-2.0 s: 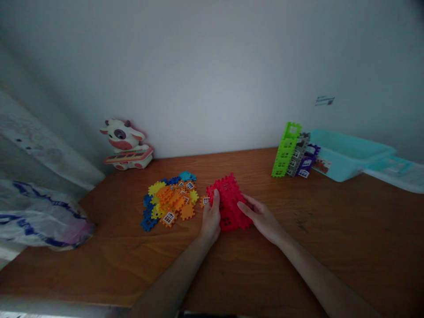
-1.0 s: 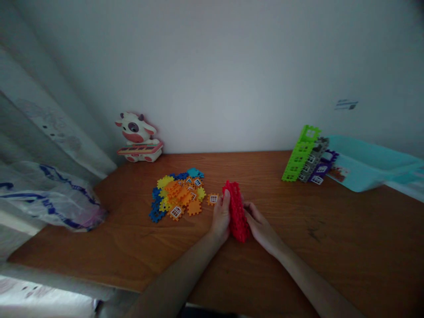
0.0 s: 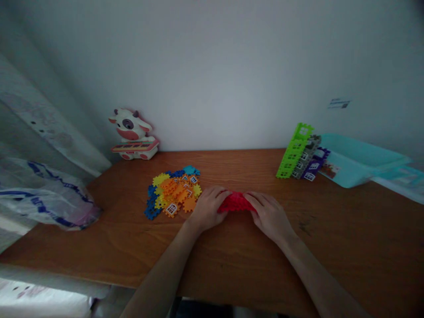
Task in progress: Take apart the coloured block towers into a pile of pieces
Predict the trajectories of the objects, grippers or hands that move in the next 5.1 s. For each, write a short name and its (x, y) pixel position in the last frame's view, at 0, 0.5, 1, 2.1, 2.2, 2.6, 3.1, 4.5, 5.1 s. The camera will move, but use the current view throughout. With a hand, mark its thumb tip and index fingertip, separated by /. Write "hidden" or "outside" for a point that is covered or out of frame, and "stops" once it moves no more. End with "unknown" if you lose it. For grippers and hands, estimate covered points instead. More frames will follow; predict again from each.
left hand: (225, 207)/(231, 193) (221, 212)/(228, 195) (220, 210)/(224, 203) (231, 213)/(235, 212) (228, 211)/(234, 205) (222, 210)/(228, 194) (226, 211)/(231, 196) (239, 219)/(231, 201) (237, 217)/(226, 197)
right hand: (255, 207)/(242, 196) (250, 208)/(236, 202) (245, 210)/(236, 199) (238, 207)/(240, 195) (239, 202)/(244, 191) (235, 202)/(240, 193) (239, 202)/(239, 199) stops

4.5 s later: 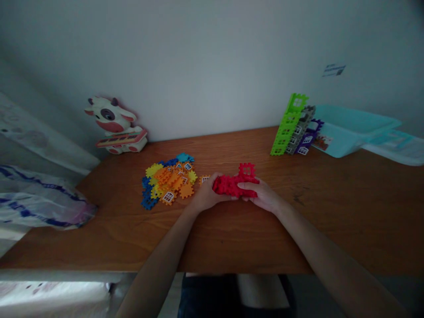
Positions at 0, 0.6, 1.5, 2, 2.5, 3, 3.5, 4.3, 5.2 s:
red interlocking blocks: (235, 184) (235, 184) (237, 182) (232, 183) (234, 186) (238, 188) (238, 188) (232, 186) (227, 190)
left hand: (236, 199)/(227, 183) (234, 197)/(222, 180) (223, 182)/(223, 181) (223, 182)/(221, 181) (223, 184)/(223, 184) (225, 187)/(223, 189) (225, 191)/(225, 194) (231, 194)/(225, 175) (226, 183)/(225, 190)
right hand: (237, 185)/(234, 179) (235, 185)/(232, 179) (240, 181)/(240, 172) (231, 190)/(234, 174) (231, 195)/(231, 182) (243, 188)/(241, 175) (244, 183)/(241, 174) (240, 188)/(238, 173) (233, 196)/(233, 184)

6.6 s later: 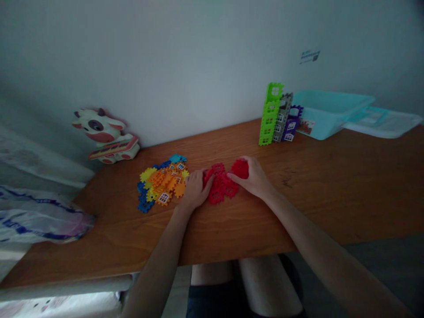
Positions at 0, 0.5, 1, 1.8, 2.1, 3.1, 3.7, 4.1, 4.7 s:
red interlocking blocks: (223, 183) (221, 184) (217, 176) (214, 181) (213, 180) (201, 180) (190, 175) (185, 170) (185, 170)
green block tower: (270, 114) (270, 114) (270, 114) (270, 114) (270, 114) (270, 114) (270, 114) (270, 114) (257, 119)
left hand: (210, 176)/(207, 170) (226, 195)/(220, 171) (219, 182)/(212, 171) (231, 193)/(227, 174) (223, 188)/(219, 175) (188, 170)/(183, 164) (223, 191)/(228, 185) (214, 181)/(218, 180) (218, 187)/(223, 183)
right hand: (229, 175)/(238, 158) (225, 201)/(223, 170) (226, 177)/(227, 172) (223, 181)/(222, 173) (219, 186)/(222, 171) (211, 172)/(214, 161) (253, 147)/(253, 145) (254, 133)/(258, 127) (250, 123)/(259, 118)

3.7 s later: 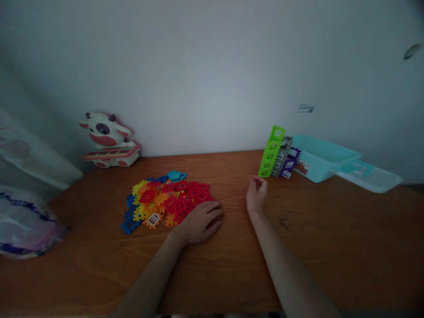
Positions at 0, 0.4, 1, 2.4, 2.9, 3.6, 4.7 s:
green block tower: (271, 152) (271, 152) (259, 154) (225, 192) (226, 194) (223, 192) (228, 199)
left hand: (218, 221)/(223, 214) (210, 208)/(214, 207) (214, 216)/(220, 213) (203, 194)/(197, 193) (204, 194)/(200, 194) (199, 191)/(198, 186) (206, 194)/(209, 199)
right hand: (253, 179)/(253, 177) (256, 166)/(259, 161) (252, 157)/(261, 153) (232, 196)/(234, 193) (233, 198)/(234, 196) (243, 189)/(239, 191) (244, 188)/(245, 175)

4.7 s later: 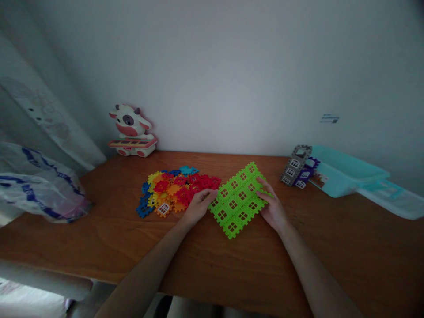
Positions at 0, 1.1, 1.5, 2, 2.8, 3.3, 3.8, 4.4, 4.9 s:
green block tower: (238, 200) (228, 208) (230, 208) (230, 212) (229, 216) (227, 213) (229, 210) stops
left hand: (218, 192)/(220, 197) (223, 197)/(225, 197) (225, 205)/(227, 201) (225, 198)/(227, 199) (218, 197)/(218, 190) (213, 195)/(215, 185) (219, 199)/(221, 194) (219, 203)/(223, 199) (217, 193)/(222, 196)
right hand: (256, 192)/(258, 179) (239, 198)/(235, 197) (236, 202)/(234, 199) (237, 199)/(233, 199) (240, 201)/(235, 194) (251, 201)/(239, 185) (240, 198)/(238, 193) (238, 201)/(235, 194) (244, 212)/(232, 200)

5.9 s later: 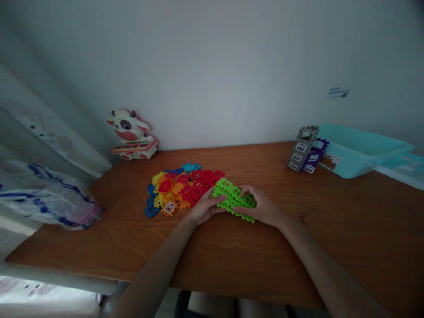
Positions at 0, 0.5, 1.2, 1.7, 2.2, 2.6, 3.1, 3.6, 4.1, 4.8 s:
green block tower: (233, 199) (232, 200) (231, 199) (232, 201) (232, 200) (233, 202) (234, 202) (226, 194) (221, 197) (232, 196)
left hand: (226, 197)/(226, 187) (227, 196)/(226, 190) (228, 198)/(228, 190) (226, 199)/(228, 192) (226, 201)/(227, 194) (228, 196)/(230, 192) (227, 192)/(230, 190) (221, 185)/(230, 186) (219, 190)/(221, 187) (233, 203)/(220, 178)
right hand: (236, 209)/(241, 198) (237, 200)/(234, 191) (234, 206)/(233, 189) (233, 205)/(233, 191) (233, 205)/(233, 188) (231, 203)/(234, 185) (236, 197)/(235, 183) (233, 198)/(226, 183) (222, 208)/(227, 185) (243, 204)/(243, 195)

